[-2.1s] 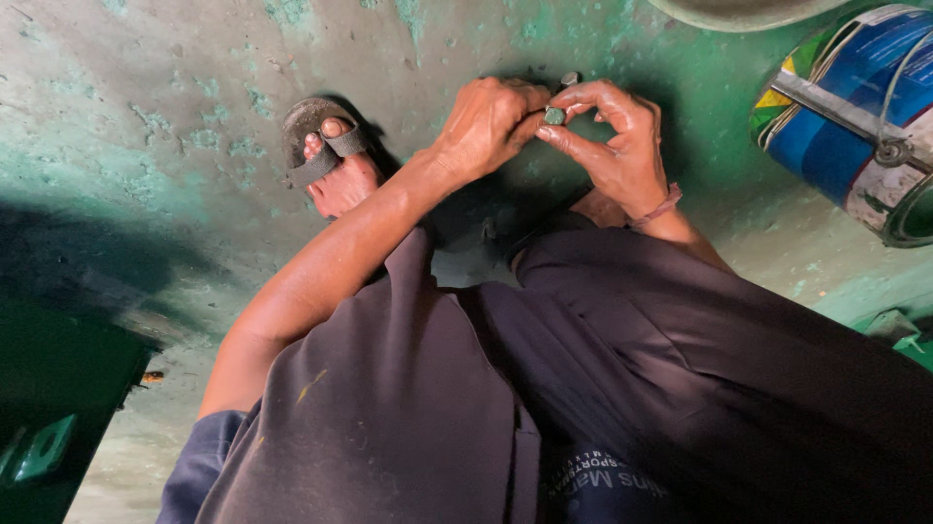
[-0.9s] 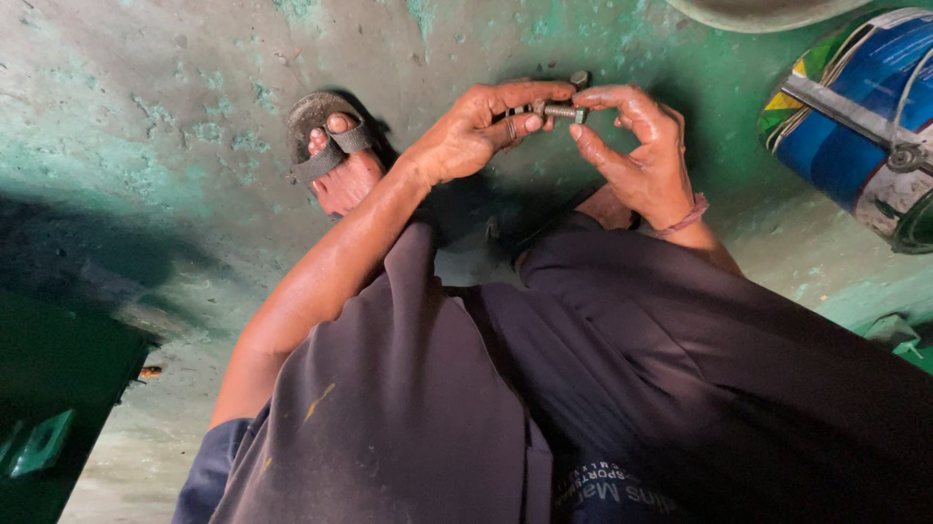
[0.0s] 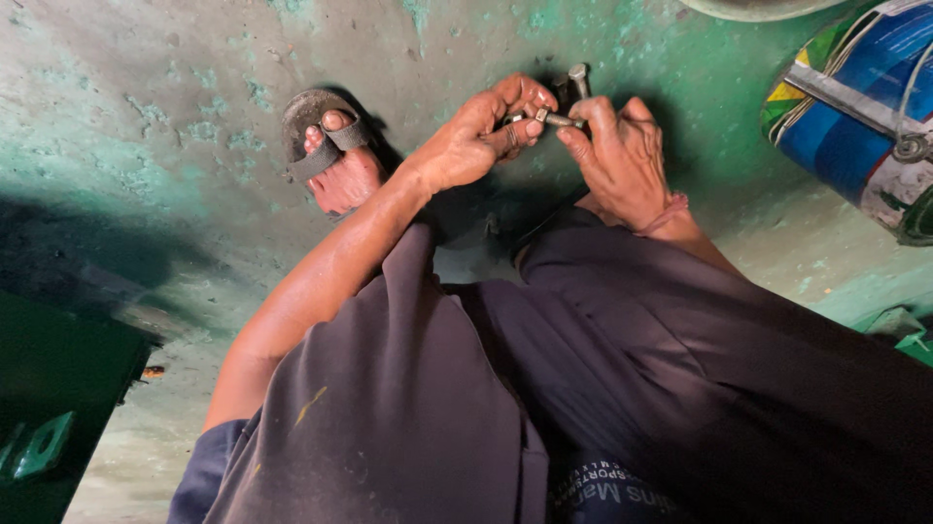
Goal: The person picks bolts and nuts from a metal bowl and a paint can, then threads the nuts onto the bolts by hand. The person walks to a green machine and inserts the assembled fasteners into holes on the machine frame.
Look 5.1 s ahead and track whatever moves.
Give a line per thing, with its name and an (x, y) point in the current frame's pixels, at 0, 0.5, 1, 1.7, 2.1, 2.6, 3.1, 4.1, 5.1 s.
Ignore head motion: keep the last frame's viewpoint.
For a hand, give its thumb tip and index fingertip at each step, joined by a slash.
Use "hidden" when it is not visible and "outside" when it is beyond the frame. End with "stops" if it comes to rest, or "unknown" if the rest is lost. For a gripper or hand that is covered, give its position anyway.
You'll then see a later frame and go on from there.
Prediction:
steel hex bolt: (560, 121) (556, 132) (556, 141) (555, 153) (555, 153) (555, 153) hidden hidden hidden
steel hex bolt: (561, 87) (561, 87) (561, 87) (561, 87) (559, 94) (532, 108) (530, 122) (534, 125) (525, 130)
handful of steel hex nuts: (516, 118) (514, 119) (506, 113) (495, 104) (497, 109) (492, 141) hidden hidden (479, 127)
left hand: (540, 129)/(548, 112) (540, 138)/(552, 117) (546, 146)/(545, 144) (506, 106)/(524, 93) (494, 90)/(520, 90) (506, 111)/(531, 91) (509, 113)/(527, 108) (512, 117)/(526, 117) (514, 139)/(519, 118)
right hand: (563, 130)/(577, 114) (578, 117)/(562, 153) (569, 132)/(569, 145) (566, 142)/(558, 126) (547, 99)/(564, 79) (541, 119)/(557, 87) (536, 132)/(557, 104) (540, 133)/(553, 120) (543, 128)/(546, 147)

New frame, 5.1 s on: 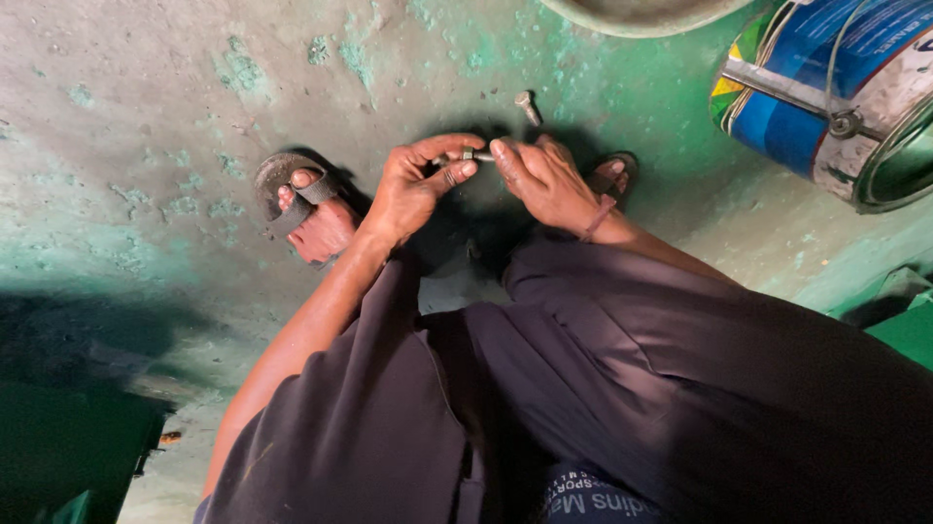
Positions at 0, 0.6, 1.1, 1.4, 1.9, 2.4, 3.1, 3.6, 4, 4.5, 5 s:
steel hex bolt: (483, 157) (487, 162) (487, 161) (488, 162) (489, 161) (485, 162) (500, 163) (511, 163) (520, 163) (495, 147) (467, 130)
left hand: (476, 167)/(478, 147) (477, 160)/(481, 146) (472, 163)/(479, 148) (474, 166)/(477, 151) (475, 171)/(482, 156) (465, 153)/(476, 173) (488, 159)/(489, 169) (506, 166)/(505, 154) (521, 195)/(519, 161) (511, 193)/(509, 175) (459, 132)/(451, 115)
right hand: (500, 153)/(508, 169) (501, 153)/(507, 170) (504, 154)/(512, 166) (497, 155)/(509, 166) (496, 165)/(495, 155) (495, 162)/(506, 159) (503, 161)/(508, 159) (530, 158)/(537, 158) (550, 146)/(528, 158) (522, 151)/(524, 188) (523, 113)/(539, 91)

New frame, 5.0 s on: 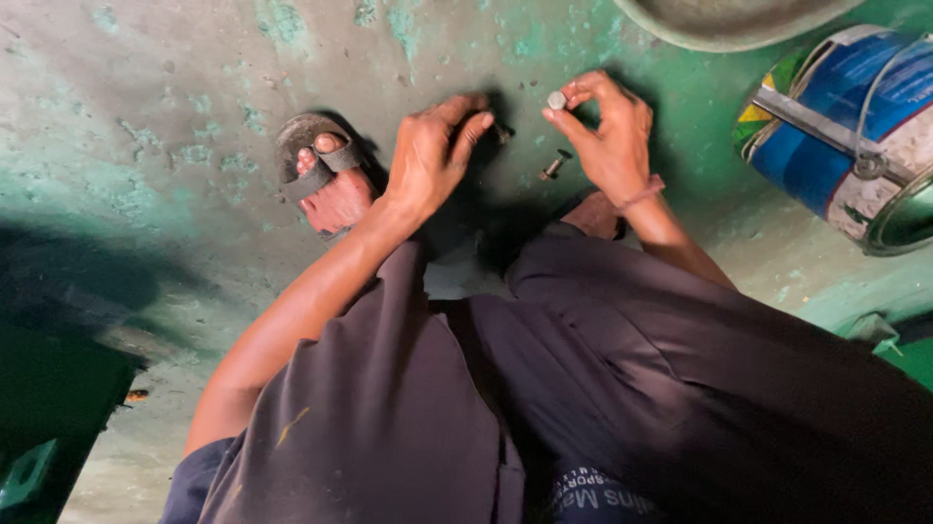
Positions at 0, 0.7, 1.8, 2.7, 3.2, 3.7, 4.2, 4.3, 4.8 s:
steel hex bolt: (558, 100) (548, 120) (540, 136) (522, 139) (526, 154) (521, 141) stops
left hand: (486, 120)/(479, 101) (529, 134)/(526, 131) (494, 114)/(528, 107) (515, 149)/(515, 142) (510, 169)/(521, 140) (505, 153)/(504, 144) (505, 143)/(503, 136) (503, 129)/(510, 138) (499, 131)/(510, 133)
right hand: (549, 111)/(568, 92) (553, 131)/(560, 104) (552, 147)/(564, 122) (534, 127)/(531, 161) (532, 137)/(530, 172) (524, 131)/(525, 158) (516, 133)/(519, 160) (517, 148)/(524, 140) (512, 155)/(511, 142)

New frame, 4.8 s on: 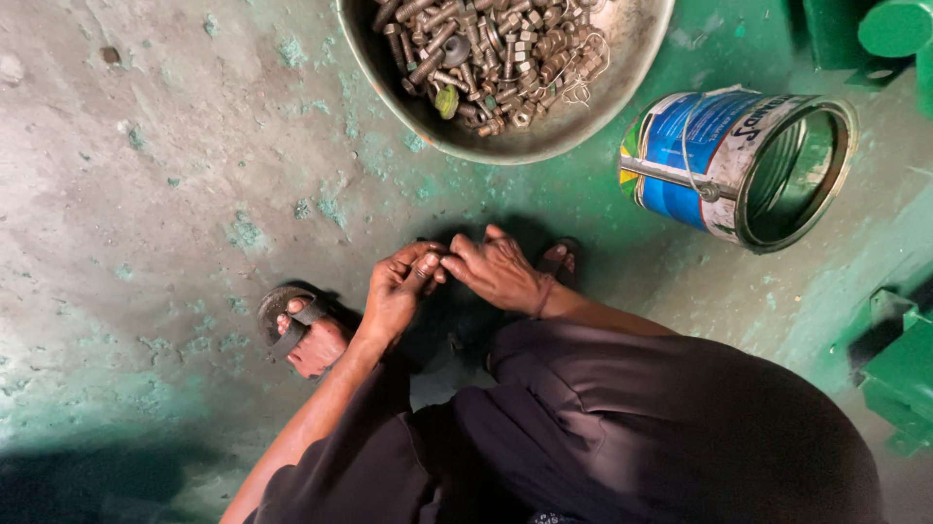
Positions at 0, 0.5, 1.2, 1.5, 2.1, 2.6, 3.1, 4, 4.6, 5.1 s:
steel hex bolt: (452, 255) (454, 254) (459, 251) (466, 261) (376, 256) (334, 286) (360, 275) outside hidden hidden
left hand: (435, 256)/(447, 254) (444, 251)/(455, 253) (453, 262)/(453, 247) (455, 274)/(455, 254) (366, 265)/(361, 263) (319, 300)/(317, 295) (380, 280)/(363, 264) unknown
right hand: (455, 269)/(453, 259) (468, 249)/(476, 265) (473, 238)/(483, 266) (470, 236)/(462, 266) (486, 231)/(499, 221) (489, 266)/(511, 236) (438, 261)/(441, 237) outside unknown

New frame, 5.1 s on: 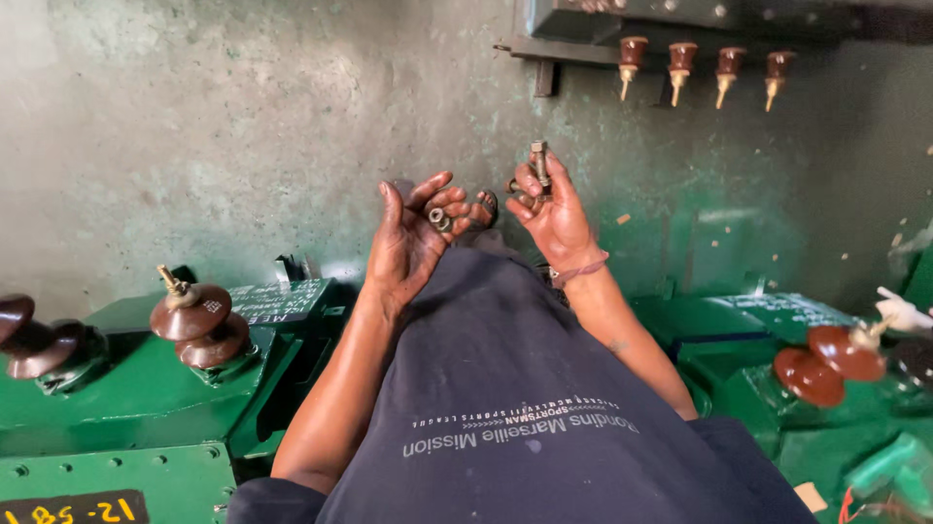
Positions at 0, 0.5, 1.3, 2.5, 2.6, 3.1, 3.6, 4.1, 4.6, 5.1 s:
steel hex bolt: (519, 189) outside outside outside outside outside outside outside hidden hidden
steel hex bolt: (541, 163) outside outside outside outside outside outside outside outside hidden
handful of steel hex nuts: (440, 220) outside hidden outside outside outside outside hidden hidden hidden
left hand: (384, 188)/(448, 182) outside outside outside outside outside outside outside unknown
right hand: (551, 157)/(537, 167) outside outside outside outside outside outside outside outside unknown

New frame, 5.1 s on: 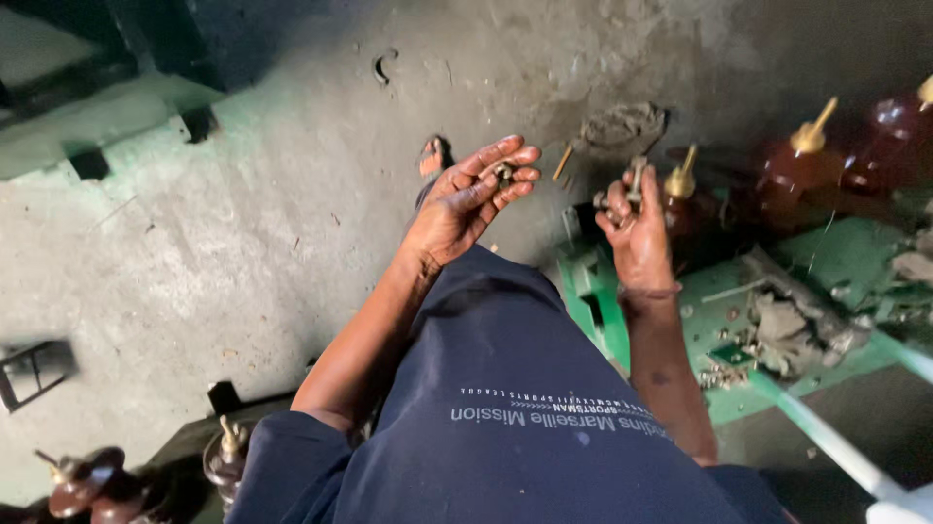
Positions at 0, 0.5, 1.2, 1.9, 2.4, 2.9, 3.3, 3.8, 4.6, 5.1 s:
steel hex bolt: (637, 179) (691, 59) outside outside outside outside outside outside outside outside
handful of steel hex nuts: (503, 175) outside outside outside outside outside outside outside outside outside
left hand: (495, 177)/(519, 139) outside outside outside outside outside outside outside outside outside
right hand: (652, 174)/(631, 186) (703, 58)/(684, 65) outside outside outside outside outside outside outside outside

